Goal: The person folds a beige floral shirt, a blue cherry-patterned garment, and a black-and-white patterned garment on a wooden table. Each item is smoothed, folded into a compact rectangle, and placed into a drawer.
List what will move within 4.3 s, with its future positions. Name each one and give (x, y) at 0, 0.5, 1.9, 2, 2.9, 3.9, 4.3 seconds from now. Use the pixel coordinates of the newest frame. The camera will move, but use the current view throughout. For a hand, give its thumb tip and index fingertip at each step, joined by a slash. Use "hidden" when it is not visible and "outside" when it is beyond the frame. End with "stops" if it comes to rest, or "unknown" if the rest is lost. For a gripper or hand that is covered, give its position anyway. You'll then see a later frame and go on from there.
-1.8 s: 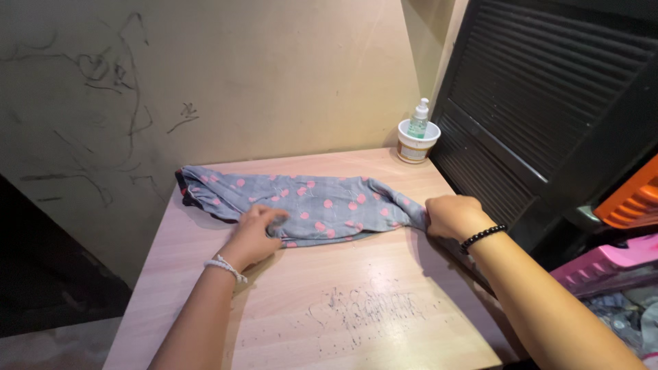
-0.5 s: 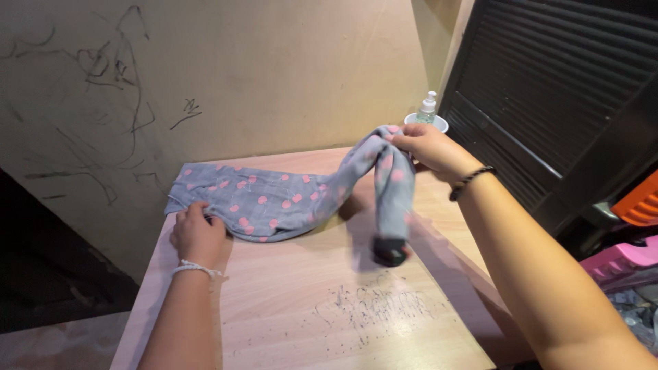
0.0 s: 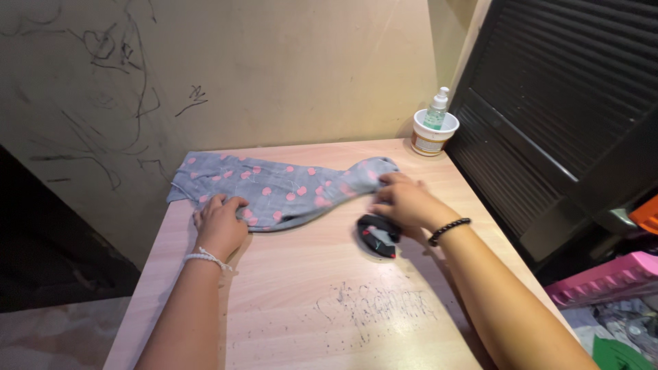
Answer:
blue cherry-patterned pants: (293, 193) (313, 182) (332, 196) (332, 195) (286, 206) (312, 214) (295, 222)
left hand: (240, 221)/(245, 204) (238, 215)/(237, 210) (306, 224)/(306, 220) (300, 220)/(288, 206) (195, 154)/(188, 146) (299, 242)/(286, 211) (242, 258)/(242, 223)
right hand: (373, 210)/(375, 201) (413, 190)/(420, 174) (324, 218)/(326, 203) (314, 249)/(317, 219) (396, 192)/(388, 178) (357, 204)/(352, 184) (424, 204)/(427, 180)

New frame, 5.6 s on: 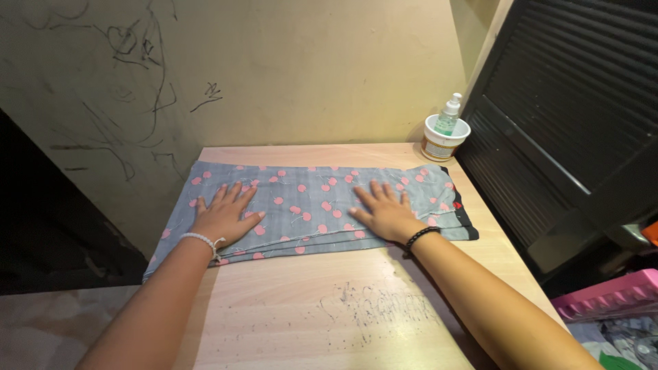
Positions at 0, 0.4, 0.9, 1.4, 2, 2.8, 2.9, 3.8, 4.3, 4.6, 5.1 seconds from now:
blue cherry-patterned pants: (308, 211) (315, 209) (313, 212) (310, 213) (309, 211) (320, 220) (328, 221) (292, 229) (294, 229) (290, 228) (296, 231)
left hand: (262, 217)/(253, 188) (314, 210)/(293, 183) (323, 215)/(309, 187) (310, 207)/(295, 185) (306, 205)/(288, 181) (346, 213)/(317, 188) (365, 214)/(333, 189) (362, 203)/(348, 201) (345, 201)/(345, 181) (368, 214)/(362, 191) (319, 214)/(292, 193)
right hand: (351, 214)/(357, 188) (369, 204)/(378, 183) (335, 201)/(338, 179) (433, 197)/(467, 199) (441, 188)/(443, 186) (508, 164)/(511, 151) (507, 154)/(509, 137) (434, 195)/(450, 208) (427, 186)/(438, 170) (370, 205)/(376, 183) (420, 200)/(448, 215)

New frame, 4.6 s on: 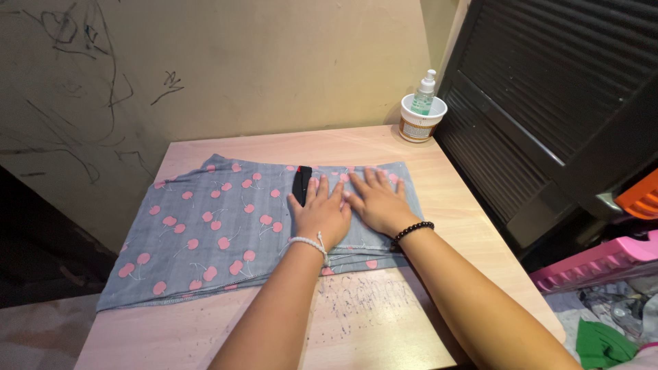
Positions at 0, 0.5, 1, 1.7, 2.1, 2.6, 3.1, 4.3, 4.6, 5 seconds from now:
blue cherry-patterned pants: (267, 226) (273, 229) (281, 223) (307, 233) (293, 231) (284, 235) (276, 233) (272, 233) (270, 234) (260, 234)
left hand: (346, 207)/(340, 183) (296, 210)/(267, 190) (309, 203)/(276, 182) (381, 208)/(344, 188) (349, 173)/(347, 180) (356, 207)/(355, 183) (329, 206)/(326, 186) (328, 203)/(325, 183) (302, 195)/(300, 177) (271, 210)/(275, 201)
right hand: (348, 197)/(354, 174) (399, 189)/(428, 203) (408, 192)/(424, 192) (462, 181)/(467, 173) (436, 150)/(443, 130) (384, 173)/(385, 163) (354, 200)/(364, 177) (347, 200)/(355, 173) (341, 197)/(349, 167) (333, 209)/(348, 180)

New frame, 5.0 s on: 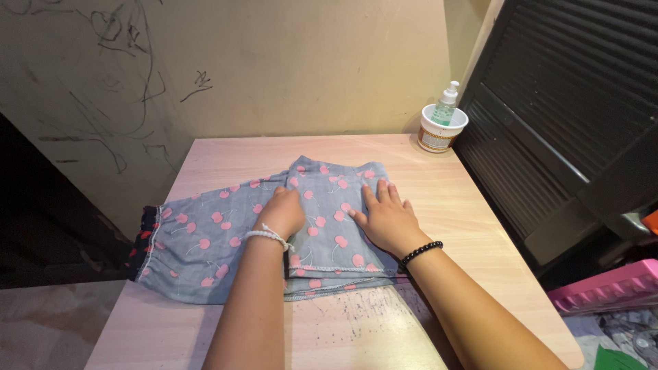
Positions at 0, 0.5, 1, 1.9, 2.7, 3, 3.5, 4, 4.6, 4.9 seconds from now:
blue cherry-patterned pants: (278, 232) (276, 231) (277, 235) (356, 242) (335, 244) (340, 243) stops
left hand: (289, 209)/(293, 201) (287, 211)/(291, 198) (339, 225)/(321, 194) (409, 253)/(391, 213) (376, 235)/(357, 195) (373, 199)/(370, 200) (365, 177)/(352, 160) (368, 201)/(375, 195) (369, 193)/(349, 173) (379, 229)/(347, 190)
right hand: (351, 212)/(367, 185) (356, 211)/(373, 185) (342, 214)/(351, 191) (453, 220)/(466, 193) (395, 195)/(384, 174) (381, 197)/(371, 163) (427, 207)/(420, 198) (423, 193)/(420, 189) (380, 200)/(376, 176) (374, 201)/(371, 184)

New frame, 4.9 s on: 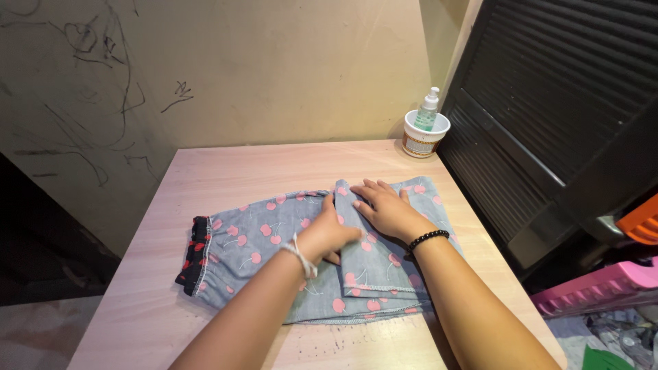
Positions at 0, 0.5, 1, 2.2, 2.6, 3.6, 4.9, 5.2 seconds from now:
blue cherry-patterned pants: (324, 254) (323, 256) (322, 257) (378, 243) (318, 245) (296, 250) (324, 258) (388, 281)
left hand: (361, 233)/(329, 195) (342, 230)/(335, 204) (358, 224)/(343, 193) (279, 192)/(288, 192) (260, 174)/(299, 187) (286, 230)/(280, 205) (279, 231)/(283, 231) (328, 235)/(334, 229)
right hand: (355, 206)/(353, 189) (352, 215)/(348, 194) (358, 214)/(360, 188) (459, 191)/(471, 185) (334, 143)/(333, 124) (299, 231)/(296, 204) (363, 228)/(355, 228) (430, 242)/(416, 239)

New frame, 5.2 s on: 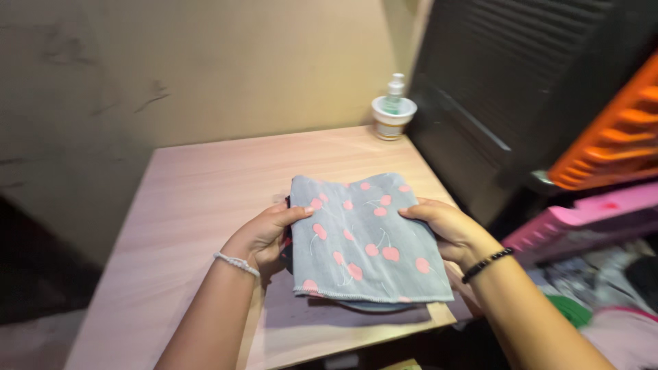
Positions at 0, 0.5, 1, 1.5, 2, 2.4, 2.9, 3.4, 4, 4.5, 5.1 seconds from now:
blue cherry-patterned pants: (365, 242) outside hidden hidden hidden hidden outside outside outside outside hidden
left hand: (311, 209)/(317, 206) (609, 270)/(622, 238) outside outside outside outside outside (564, 337)/(548, 288) (511, 294)/(494, 287) (521, 298)/(501, 287) (526, 296)/(509, 287)
right hand: (403, 210)/(391, 209) outside unknown

